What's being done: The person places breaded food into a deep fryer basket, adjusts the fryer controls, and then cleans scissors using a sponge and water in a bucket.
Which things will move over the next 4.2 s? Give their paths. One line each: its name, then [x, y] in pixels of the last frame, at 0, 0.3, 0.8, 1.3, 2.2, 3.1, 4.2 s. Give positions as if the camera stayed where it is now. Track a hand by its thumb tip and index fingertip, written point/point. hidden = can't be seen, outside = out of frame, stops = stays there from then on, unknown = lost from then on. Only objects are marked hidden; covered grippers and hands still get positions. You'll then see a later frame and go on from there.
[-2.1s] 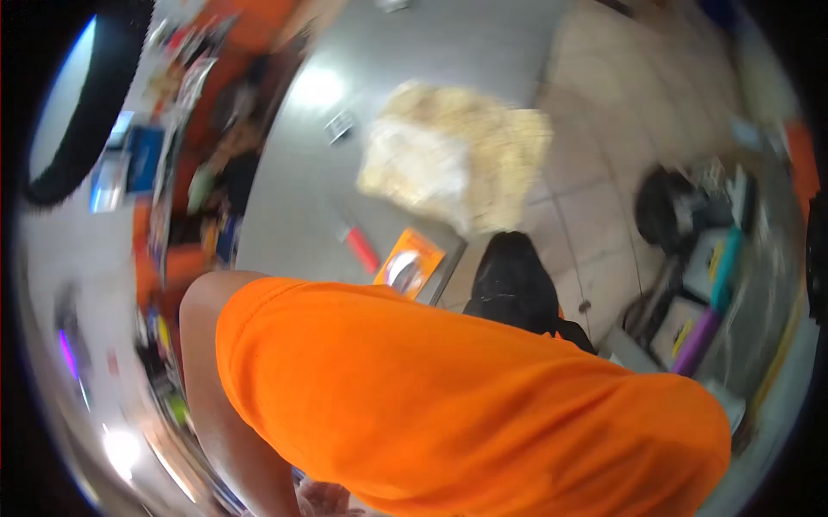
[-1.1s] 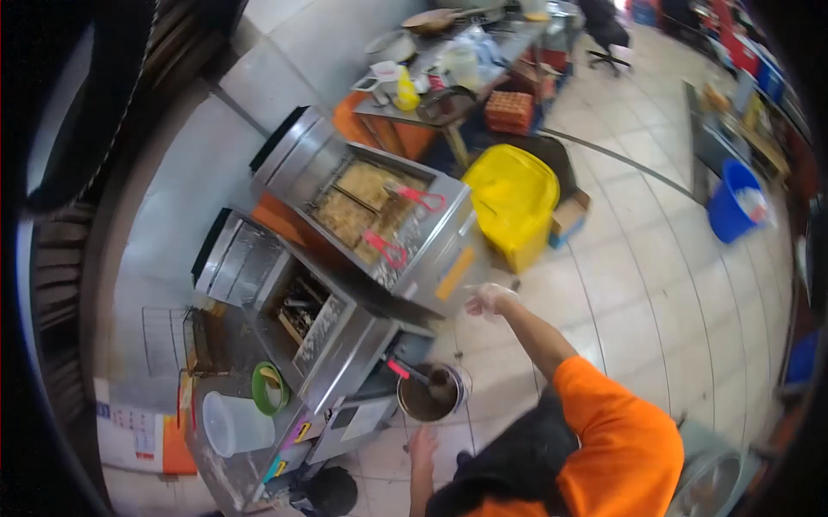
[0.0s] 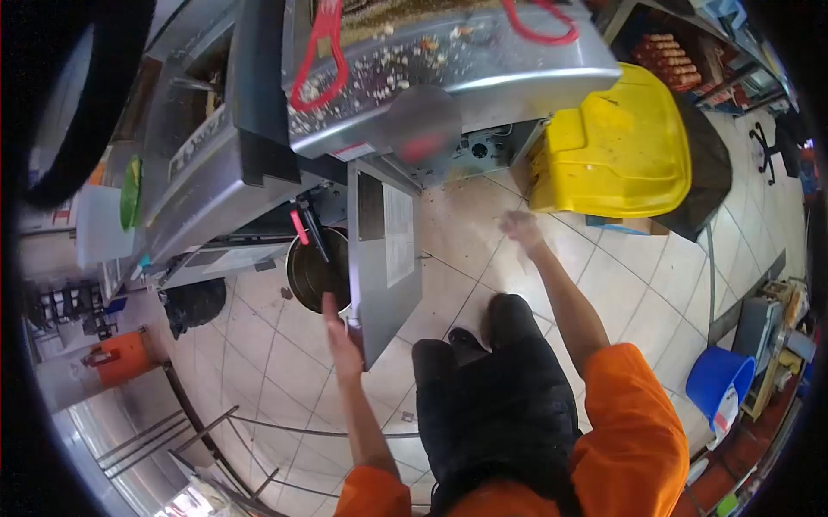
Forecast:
steel fryer cabinet door: [386, 252] [385, 253] [390, 265] [383, 268] [416, 230] [438, 171] [438, 171]
black control knob: [480, 150] [480, 150] [457, 141] [457, 139] [471, 153] hidden hidden
left hand: [332, 319]/[326, 296] [320, 339]/[305, 297] [330, 353]/[280, 312] [339, 338]/[285, 307] [444, 316]/[406, 299] [361, 466]/[363, 466] [305, 385]/[295, 372]
right hand: [500, 226]/[501, 221] [464, 166]/[472, 165] [455, 150]/[464, 149] [453, 147]/[461, 148] [527, 233]/[511, 249] [554, 18]/[549, 27] [555, 194]/[546, 211]

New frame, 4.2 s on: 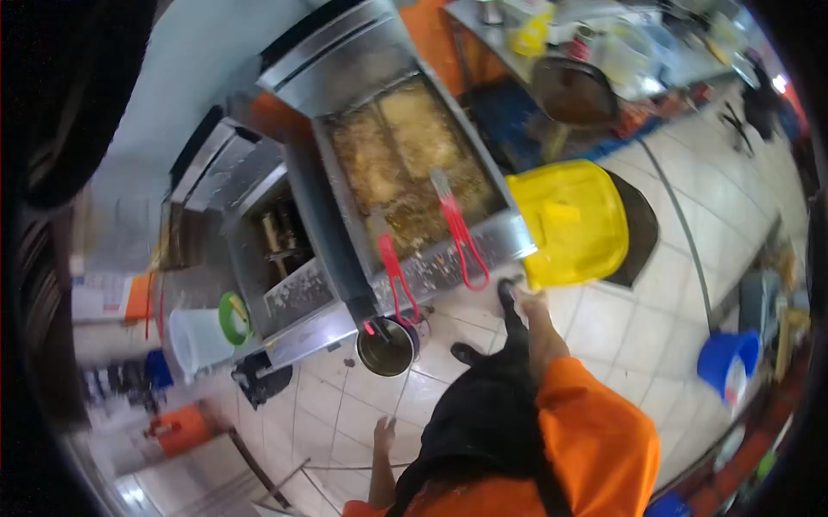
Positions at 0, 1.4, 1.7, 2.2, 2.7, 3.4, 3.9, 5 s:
left hand: [396, 421]/[387, 415] [426, 431]/[422, 437] [424, 434]/[421, 435] [443, 458]/[446, 458] [443, 457]/[447, 454] [359, 476]/[349, 477] [325, 482]/[322, 481] [227, 401]/[227, 401]
right hand: [528, 282]/[527, 289] [453, 322]/[449, 322] [397, 356]/[385, 324] [377, 380]/[385, 359] [463, 338]/[469, 330] [322, 467]/[324, 454] [341, 457]/[331, 449] [227, 407]/[230, 406]

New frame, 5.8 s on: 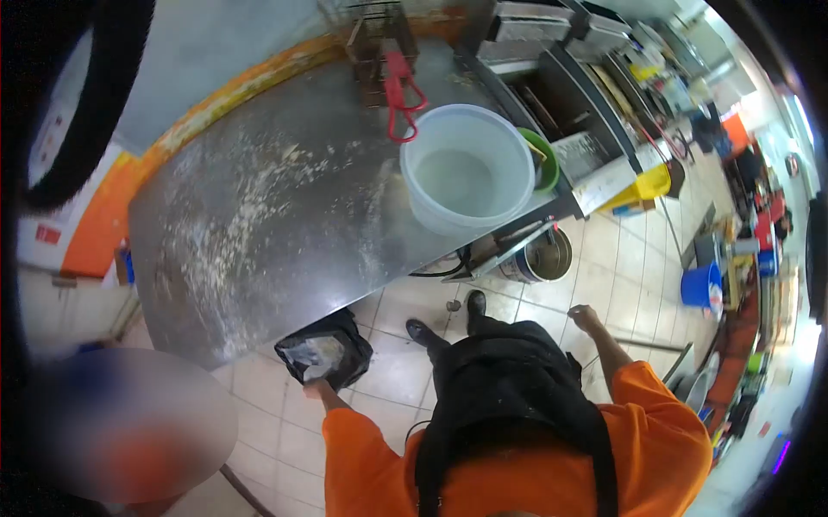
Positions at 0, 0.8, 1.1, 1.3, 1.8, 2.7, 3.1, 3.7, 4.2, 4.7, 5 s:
yellow scouring sponge: [536, 158] [519, 147] [519, 148] [562, 126] [526, 87] [546, 107] [547, 148] stops
translucent white plastic bucket: [466, 171] [466, 171] [466, 171] [466, 171] [466, 171] [466, 171] [464, 170] [467, 169] [469, 161] [459, 155] [460, 142]
green plastic bowl: [540, 163] [540, 163] [540, 163] [540, 163] [540, 163] [540, 163] [540, 163] [540, 163] [540, 163] [529, 162] [535, 185]
left hand: [314, 375]/[314, 381] [431, 325]/[419, 323] [456, 328]/[447, 326] [462, 303]/[452, 308] [472, 313]/[463, 318] [425, 298]/[418, 299] [422, 168]/[409, 180] [427, 176]/[416, 181] [415, 190]/[418, 200] [412, 174]/[411, 183] [413, 161]/[413, 170]
right hand: [568, 313]/[567, 313] [521, 167]/[522, 141] [527, 158]/[523, 147] [569, 124]/[557, 128] [527, 86]/[523, 91] [545, 109]/[548, 109] [554, 136]/[553, 132] [536, 97]/[527, 100] [509, 122]/[505, 120] [510, 137]/[500, 129] [517, 154]/[507, 150]

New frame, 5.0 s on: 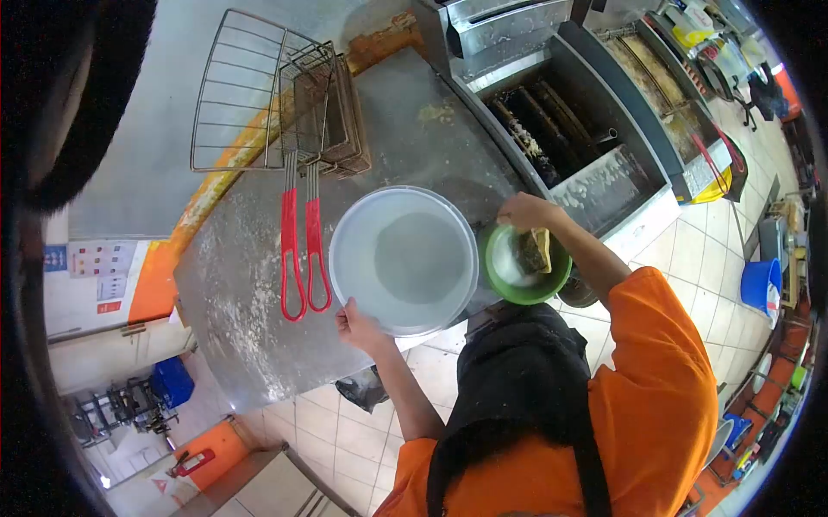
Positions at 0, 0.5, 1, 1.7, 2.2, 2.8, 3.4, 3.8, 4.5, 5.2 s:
yellow scouring sponge: [536, 249] [536, 249] [529, 241] [545, 251] [582, 184] [612, 144] [598, 160] [604, 160] [605, 152] [603, 146]
translucent white plastic bucket: [404, 260] [404, 234] stops
small metal scissors: hidden hidden hidden hidden [534, 147] [583, 175] [580, 155] [577, 148] [585, 141] [581, 140]
left hand: [351, 300]/[353, 308] [352, 273]/[356, 281] [418, 297]/[421, 289] [494, 228]/[498, 213] [542, 154]/[540, 152] [585, 178]/[588, 176] [578, 163]/[583, 155] [577, 150]/[579, 146] [583, 140]/[596, 143] [582, 144]/[586, 142]
right hand: [505, 222]/[495, 214] [485, 228]/[485, 221] [516, 269]/[523, 237] [546, 269]/[540, 249] [573, 194]/[566, 180] [601, 162]/[599, 148] [591, 180]/[589, 171] [600, 158]/[593, 164] [597, 171]/[598, 154] [593, 160]/[590, 144]

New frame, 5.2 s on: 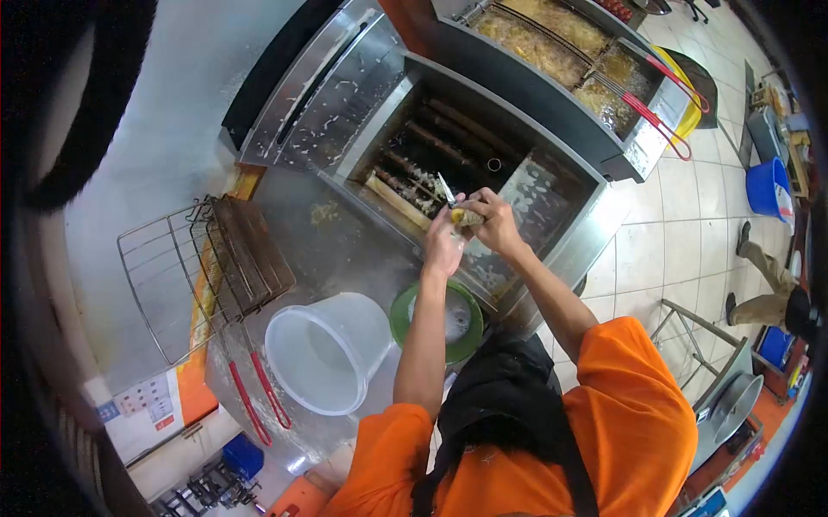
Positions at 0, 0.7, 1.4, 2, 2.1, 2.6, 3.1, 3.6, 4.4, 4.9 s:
yellow scouring sponge: [464, 217] [487, 204] [463, 204] [474, 183] [471, 214] [523, 199] [480, 203] [484, 209] [512, 243] [486, 272]
small metal scissors: [452, 202] [443, 220] [460, 234] [454, 220] [458, 221] [434, 211] [456, 209] [451, 215] [409, 272] [303, 367]
left hand: [452, 210]/[462, 197] [452, 227]/[451, 226] [472, 244]/[470, 241] [450, 227]/[448, 222] [449, 225]/[449, 221] [433, 219]/[430, 205] [441, 200]/[461, 192] [441, 206]/[453, 208] [408, 258]/[424, 267] [306, 356]/[307, 355]
right hand: [471, 222]/[460, 207] [488, 211]/[485, 193] [472, 212]/[461, 198] [478, 191]/[474, 180] [479, 208]/[473, 201] [517, 201]/[517, 200] [481, 222]/[474, 206] [481, 225]/[482, 211] [514, 248]/[510, 238] [487, 279]/[485, 264]

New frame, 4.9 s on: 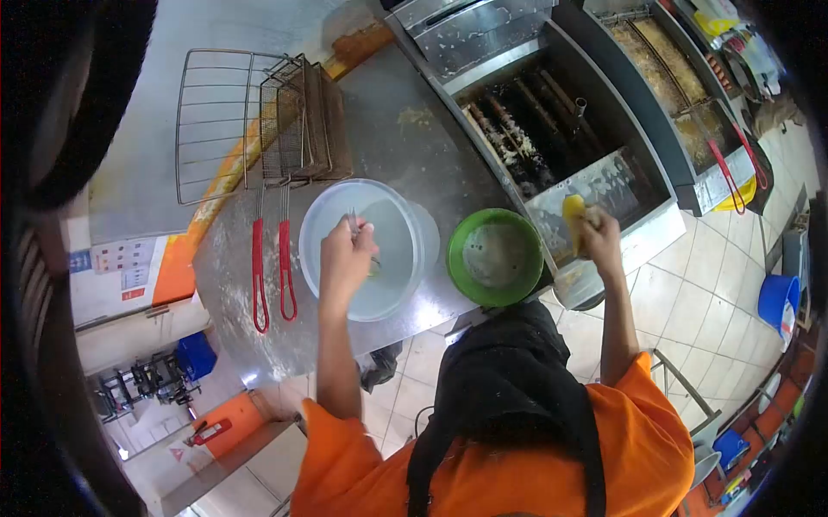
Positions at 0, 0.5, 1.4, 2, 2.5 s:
yellow scouring sponge: [574, 220] [487, 242] [493, 255] [493, 255] hidden
small metal scissors: [361, 242] [381, 258] [353, 246] [366, 223] [373, 223]
left hand: [374, 229]/[371, 231] [392, 239]/[390, 240] [349, 232]/[357, 237] [351, 224]/[353, 224] [365, 225]/[366, 226]
right hand: [577, 224]/[576, 212] [484, 267]/[487, 243] [380, 220]/[387, 212] [370, 229]/[375, 210] [377, 231]/[388, 218]

